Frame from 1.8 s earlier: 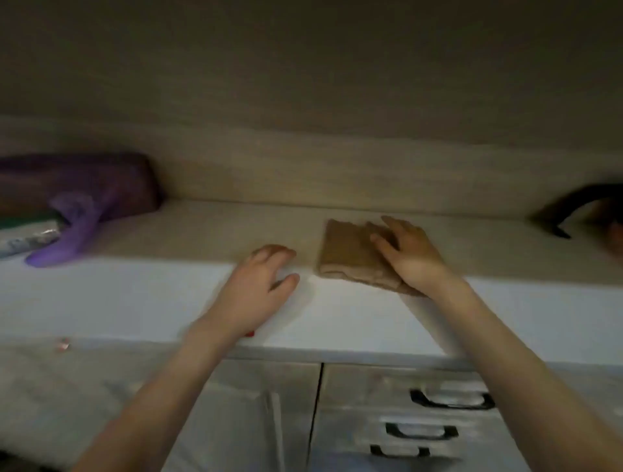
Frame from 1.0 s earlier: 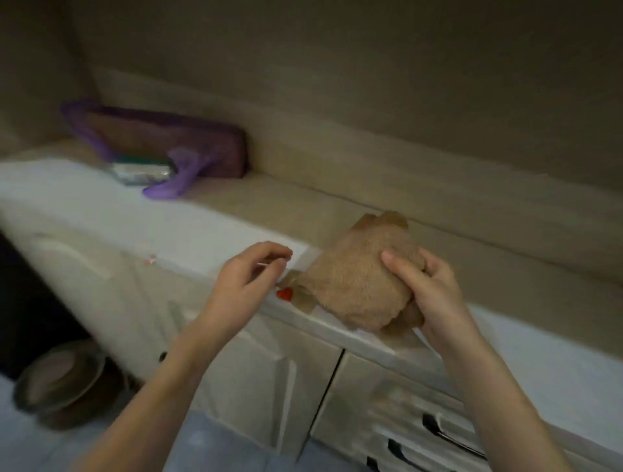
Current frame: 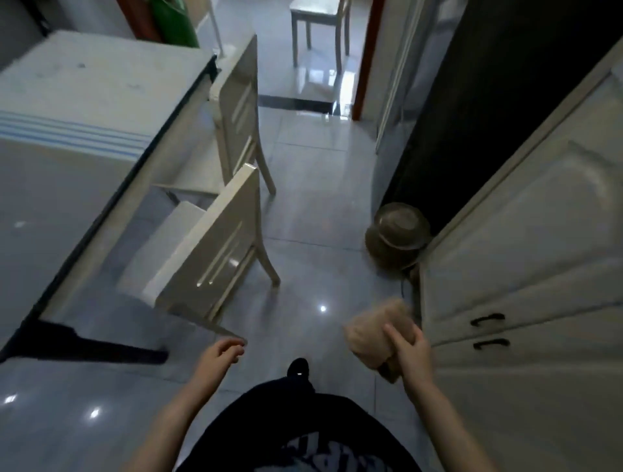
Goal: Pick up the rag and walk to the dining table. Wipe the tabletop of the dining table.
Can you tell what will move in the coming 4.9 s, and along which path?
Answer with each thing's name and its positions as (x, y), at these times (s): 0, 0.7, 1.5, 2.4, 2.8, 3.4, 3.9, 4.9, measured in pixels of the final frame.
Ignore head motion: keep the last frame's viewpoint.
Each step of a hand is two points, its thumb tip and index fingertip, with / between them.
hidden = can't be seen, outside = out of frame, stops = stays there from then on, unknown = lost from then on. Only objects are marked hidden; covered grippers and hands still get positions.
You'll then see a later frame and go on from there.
brown cleaning rag: (381, 338) (418, 202) (373, 73) outside outside outside outside (66, 42)
left hand: (242, 350)/(246, 350) (299, 196)/(305, 196) (289, 71)/(292, 72) (275, 25)/(278, 23) (244, 0)/(247, 1) outside outside (97, 36)/(95, 48)
right hand: (385, 328)/(390, 319) (422, 191)/(424, 190) (376, 63)/(379, 65) outside outside outside outside (78, 37)/(70, 37)

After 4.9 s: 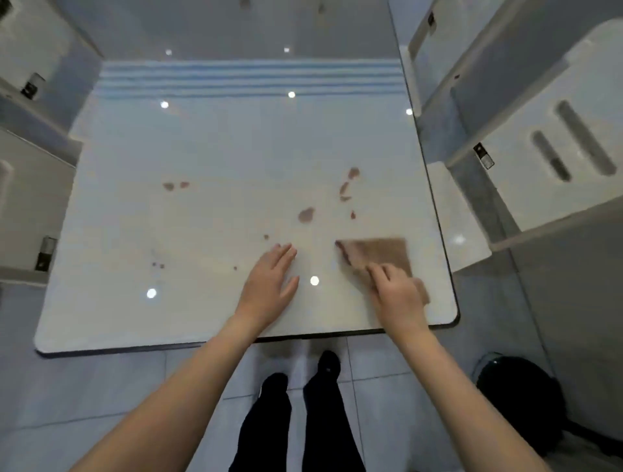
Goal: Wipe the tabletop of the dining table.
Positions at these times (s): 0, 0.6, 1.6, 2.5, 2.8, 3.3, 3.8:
brown cleaning rag: (380, 265) (375, 218) (333, 156) (379, 280) (335, 190) (341, 200) (259, 186)
right hand: (377, 295)/(374, 272) (354, 225)/(357, 197) (311, 163)/(313, 139) (359, 305)/(348, 270) (313, 202)/(310, 177) (328, 217)/(316, 196) (244, 206)/(232, 186)

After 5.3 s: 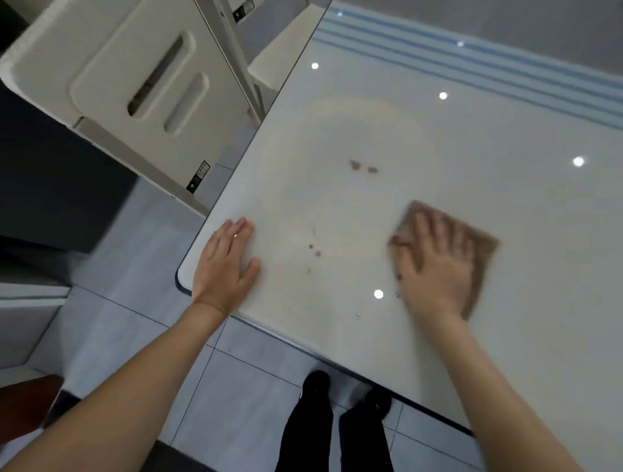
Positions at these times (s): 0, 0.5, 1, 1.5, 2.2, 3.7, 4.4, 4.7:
brown cleaning rag: (443, 256) (461, 227) (445, 217) (390, 251) (338, 142) (313, 216) (317, 120) (491, 183)
left hand: (255, 257)/(248, 224) (254, 258)/(247, 225) (255, 257)/(247, 223) (255, 256)/(248, 224) (254, 258)/(248, 224) (241, 243)/(250, 212) (240, 243)/(254, 216) (244, 239)/(251, 221)
right hand: (403, 250)/(423, 219) (426, 212)/(453, 192) (413, 219)/(421, 190) (371, 285)/(349, 255) (322, 171)/(303, 146) (278, 211)/(297, 186) (288, 111)/(303, 92) (462, 172)/(477, 155)

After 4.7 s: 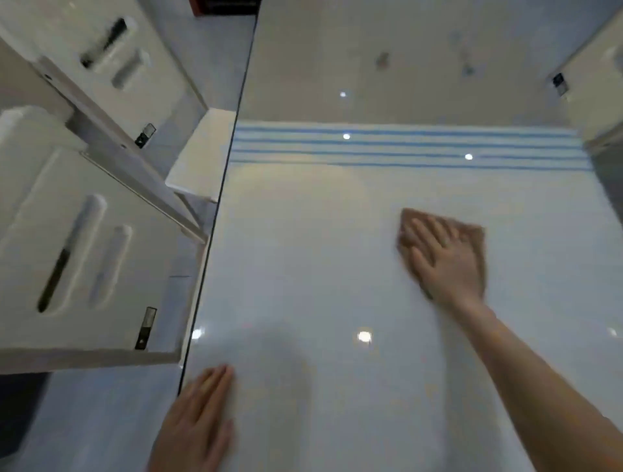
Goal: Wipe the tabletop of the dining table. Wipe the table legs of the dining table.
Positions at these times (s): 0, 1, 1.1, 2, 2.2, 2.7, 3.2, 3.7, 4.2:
brown cleaning rag: (443, 251) (409, 231) (348, 253) outside outside outside outside outside outside
left hand: (230, 412)/(229, 377) (224, 412)/(225, 371) (223, 413)/(226, 370) (221, 424)/(224, 376) (208, 461)/(220, 420) outside outside outside (206, 459)/(218, 422)
right hand: (416, 250)/(419, 226) (376, 232)/(385, 207) (316, 258)/(321, 231) (302, 465)/(301, 434) outside outside outside outside outside/(290, 464)

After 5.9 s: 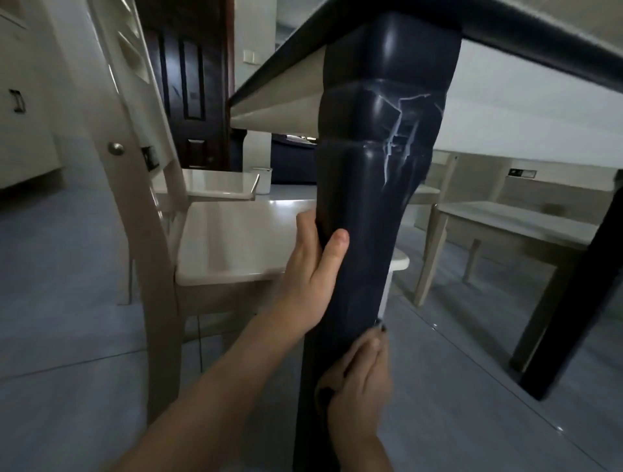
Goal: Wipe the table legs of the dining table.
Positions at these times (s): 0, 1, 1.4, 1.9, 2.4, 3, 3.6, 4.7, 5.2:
brown cleaning rag: (346, 372) outside (373, 265) (374, 221) (395, 213) (385, 206) (412, 142) (412, 122) (400, 212)
left hand: (344, 232)/(336, 217) (348, 225)/(335, 218) (341, 228)/(335, 212) (341, 230)/(336, 211) (338, 233)/(337, 210) (342, 231)/(338, 206) (339, 232)/(333, 204) (342, 233)/(335, 208) (339, 236)/(335, 210)
right hand: (375, 326)/(368, 300) (326, 446)/(327, 450) (381, 224)/(373, 206) (378, 179)/(382, 185) (425, 134)/(418, 140) (426, 129)/(412, 146) (380, 126)/(430, 75) (395, 138)/(384, 89) (400, 156)/(412, 149)

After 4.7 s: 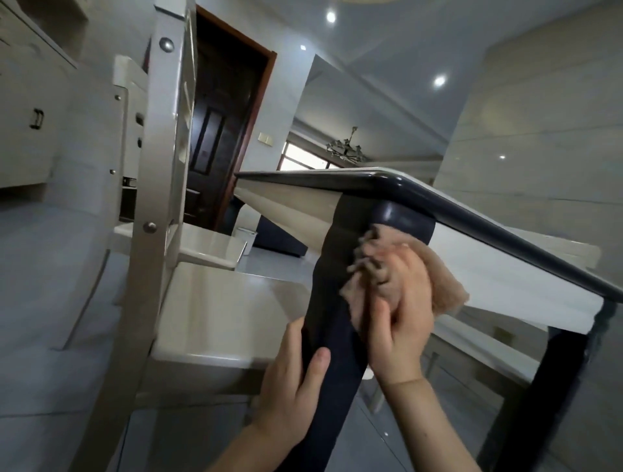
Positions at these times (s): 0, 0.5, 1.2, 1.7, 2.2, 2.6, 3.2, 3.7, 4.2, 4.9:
brown cleaning rag: (397, 277) (377, 338) (345, 393) (326, 454) outside outside hidden hidden hidden hidden
left hand: (327, 349)/(323, 321) (323, 350)/(323, 322) (324, 349)/(319, 325) (324, 349)/(317, 322) (323, 354)/(318, 339) (324, 347)/(316, 331) unknown
right hand: (383, 285)/(380, 249) (384, 297)/(393, 284) (347, 367)/(379, 340) (330, 414)/(335, 402) outside outside unknown

